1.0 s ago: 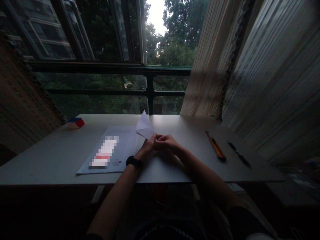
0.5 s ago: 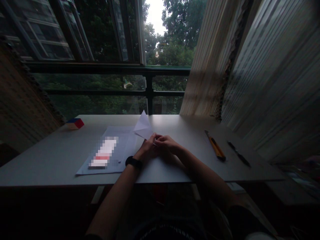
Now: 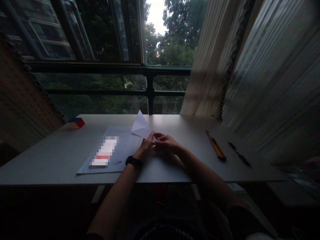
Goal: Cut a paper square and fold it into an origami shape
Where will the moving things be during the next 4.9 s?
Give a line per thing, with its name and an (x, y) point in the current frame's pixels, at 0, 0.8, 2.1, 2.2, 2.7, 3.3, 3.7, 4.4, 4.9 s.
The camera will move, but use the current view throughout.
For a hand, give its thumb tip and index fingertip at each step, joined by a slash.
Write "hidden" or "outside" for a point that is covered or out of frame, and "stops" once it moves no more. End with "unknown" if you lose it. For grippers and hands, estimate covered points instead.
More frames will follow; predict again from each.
white folded paper square: (141, 127) (135, 129) (159, 134) (159, 140) (160, 150) (172, 157) (173, 158) (175, 158) (189, 151)
left hand: (155, 132)/(161, 135) (149, 128)/(156, 128) (153, 131)/(156, 133) (151, 130)/(156, 132) (159, 136)/(158, 137) (165, 149)/(165, 149) (165, 150)/(165, 152) (166, 152)/(165, 155) (163, 145)/(165, 148)
right hand: (155, 142)/(155, 146) (156, 138)/(156, 145) (163, 135)/(165, 138) (165, 138)/(168, 140) (162, 143)/(167, 145) (169, 149)/(170, 150) (171, 150)/(168, 152) (174, 150)/(174, 151) (187, 143)/(188, 145)

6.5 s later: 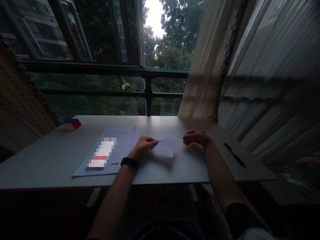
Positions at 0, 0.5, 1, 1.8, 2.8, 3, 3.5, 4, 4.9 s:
white folded paper square: (166, 146) (162, 133) (164, 135) (159, 139) (160, 137) (157, 137) (161, 143) (159, 149) (153, 142)
left hand: (159, 142)/(157, 144) (159, 140)/(154, 131) (162, 142)/(160, 135) (156, 137)/(156, 136) (143, 135)/(144, 133) (141, 130)/(145, 132) (153, 134)/(152, 139) (156, 136)/(156, 139) (141, 131)/(144, 132)
right hand: (184, 136)/(183, 138) (165, 135)/(166, 139) (168, 132)/(166, 138) (166, 139)/(165, 138) (173, 136)/(170, 133) (172, 136)/(170, 133) (169, 138)/(165, 136) (163, 143)/(166, 146) (170, 138)/(170, 142)

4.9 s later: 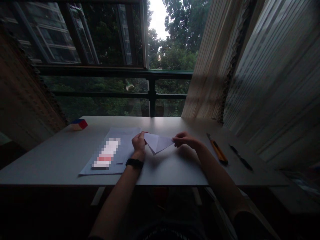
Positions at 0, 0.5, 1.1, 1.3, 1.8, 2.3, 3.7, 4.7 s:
white folded paper square: (157, 143) (156, 141) (156, 142) (158, 139) (164, 136) (167, 146) (162, 142) (163, 146)
left hand: (145, 132)/(147, 133) (142, 133)/(145, 133) (142, 132)/(145, 133) (147, 129)/(150, 135) (160, 141)/(160, 138) (161, 144)/(163, 141) (156, 133)/(155, 135) (157, 134)/(154, 132)
right hand: (174, 139)/(174, 143) (173, 141)/(171, 129) (163, 148)/(160, 134) (165, 139)/(163, 140) (171, 141)/(169, 141) (176, 144)/(170, 141) (162, 144)/(163, 137) (164, 139)/(167, 143)

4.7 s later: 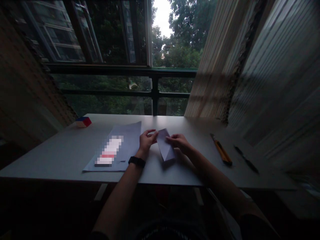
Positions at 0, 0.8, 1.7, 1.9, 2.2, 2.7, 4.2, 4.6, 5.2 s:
white folded paper square: (166, 145) (167, 149) (160, 139) (160, 138) (158, 137) (166, 137) (168, 134) (164, 137) (168, 148)
left hand: (159, 133)/(157, 131) (165, 137)/(161, 135) (151, 131)/(147, 130) (149, 130)/(146, 130) (149, 130)/(146, 131) (155, 133)/(156, 131) (154, 129)/(155, 130) (155, 131)/(151, 133) (163, 136)/(160, 133)
right hand: (166, 138)/(170, 142) (166, 142)/(165, 133) (169, 152)/(164, 130) (167, 150)/(163, 130) (167, 146)/(163, 131) (170, 135)/(169, 134) (175, 136)/(172, 131) (176, 142)/(170, 126) (166, 139)/(164, 141)

